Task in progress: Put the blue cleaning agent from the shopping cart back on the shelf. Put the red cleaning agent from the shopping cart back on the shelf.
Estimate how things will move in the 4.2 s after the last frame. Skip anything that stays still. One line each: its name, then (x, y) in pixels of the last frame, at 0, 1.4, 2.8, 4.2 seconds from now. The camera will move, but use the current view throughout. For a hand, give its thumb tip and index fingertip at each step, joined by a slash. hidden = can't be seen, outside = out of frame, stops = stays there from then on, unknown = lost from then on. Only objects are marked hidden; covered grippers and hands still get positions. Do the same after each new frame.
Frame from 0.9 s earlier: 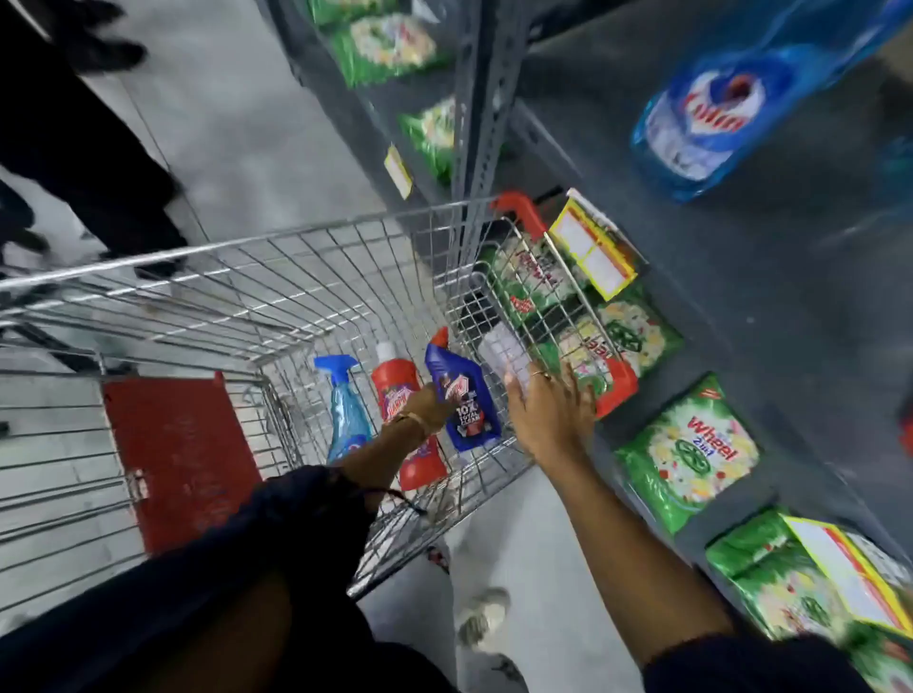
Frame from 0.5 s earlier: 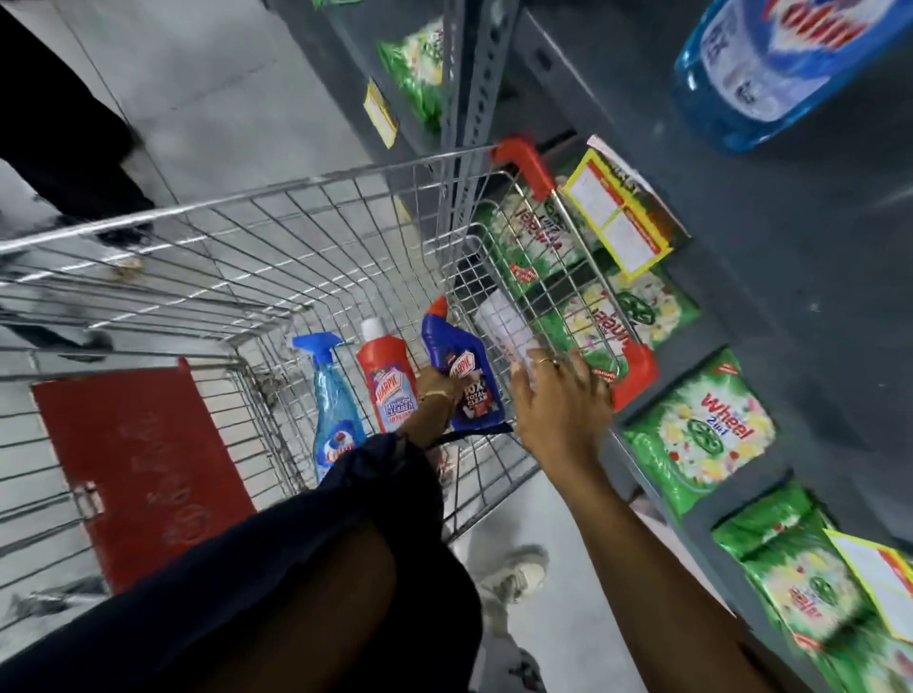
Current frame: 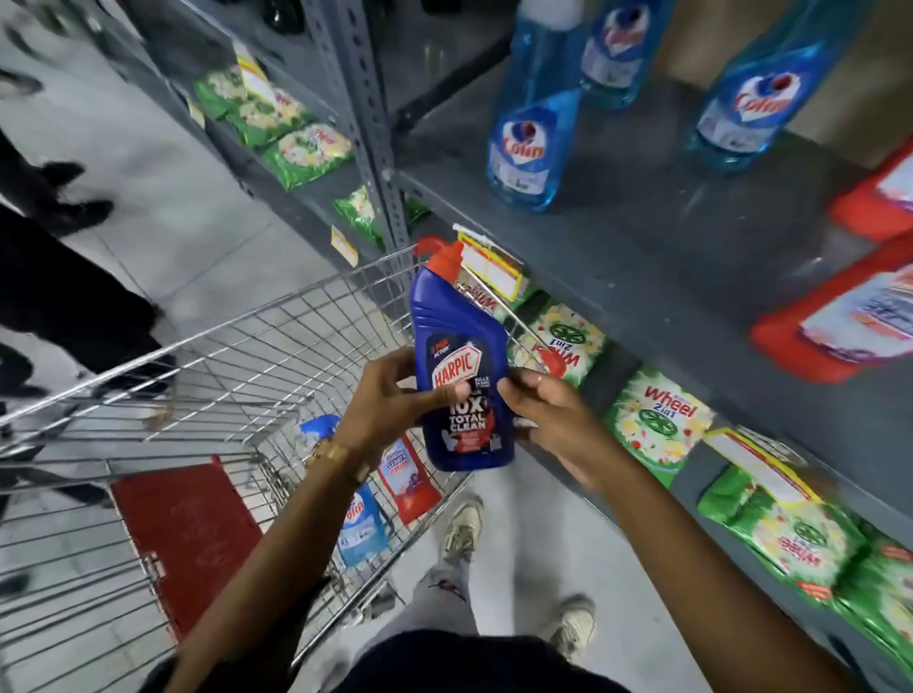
dark blue Harpic toilet cleaner bottle: (461, 369) outside hidden outside
red Harpic bathroom cleaner bottle: (404, 472) hidden (399, 459) (897, 527)
left hand: (470, 389)/(452, 365) outside (393, 455)/(386, 466) outside
right hand: (492, 384)/(482, 380) outside (453, 400)/(455, 402) outside

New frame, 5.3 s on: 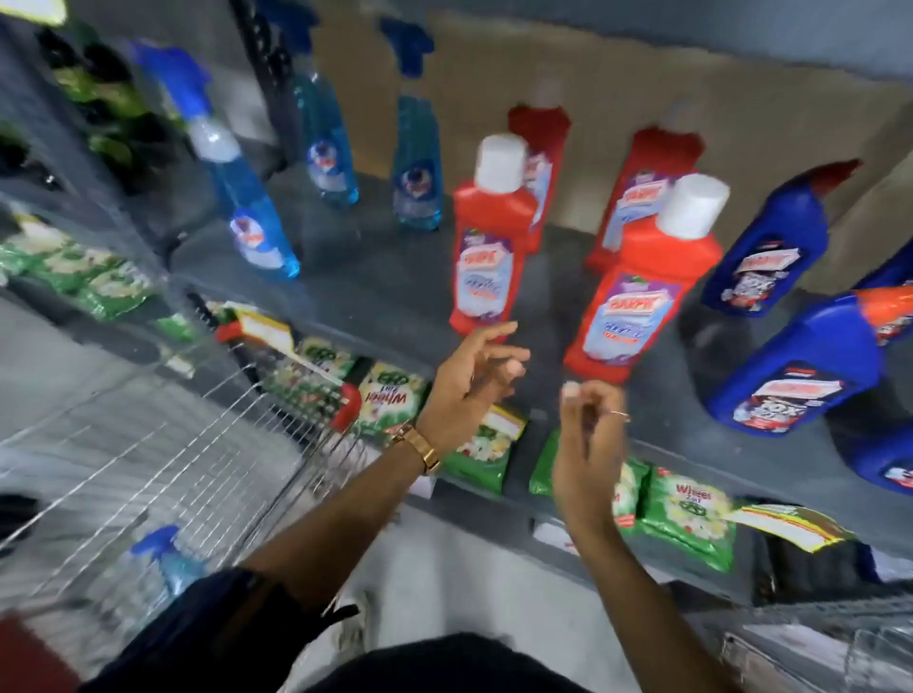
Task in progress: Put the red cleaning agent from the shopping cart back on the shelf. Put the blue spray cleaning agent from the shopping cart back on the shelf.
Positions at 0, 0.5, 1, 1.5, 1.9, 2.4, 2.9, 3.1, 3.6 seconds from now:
light blue Colin spray bottle: (178, 570) (178, 570) (192, 595) (180, 495) (244, 363) (364, 306) (388, 229) stops
left hand: (511, 364)/(511, 329) (187, 563)/(183, 562) (195, 605)/(187, 628) (169, 518)/(159, 509) (210, 385)/(218, 368) (324, 322)/(330, 291) (346, 249)/(348, 219) (348, 258)/(345, 222) (408, 299)/(336, 237)
right hand: (573, 386)/(572, 390) (229, 486)/(241, 482) (245, 501)/(259, 487) (214, 469)/(228, 462) (263, 374)/(248, 376) (386, 340)/(372, 325) (400, 268)/(408, 250) (393, 274)/(405, 261) (550, 340)/(646, 339)

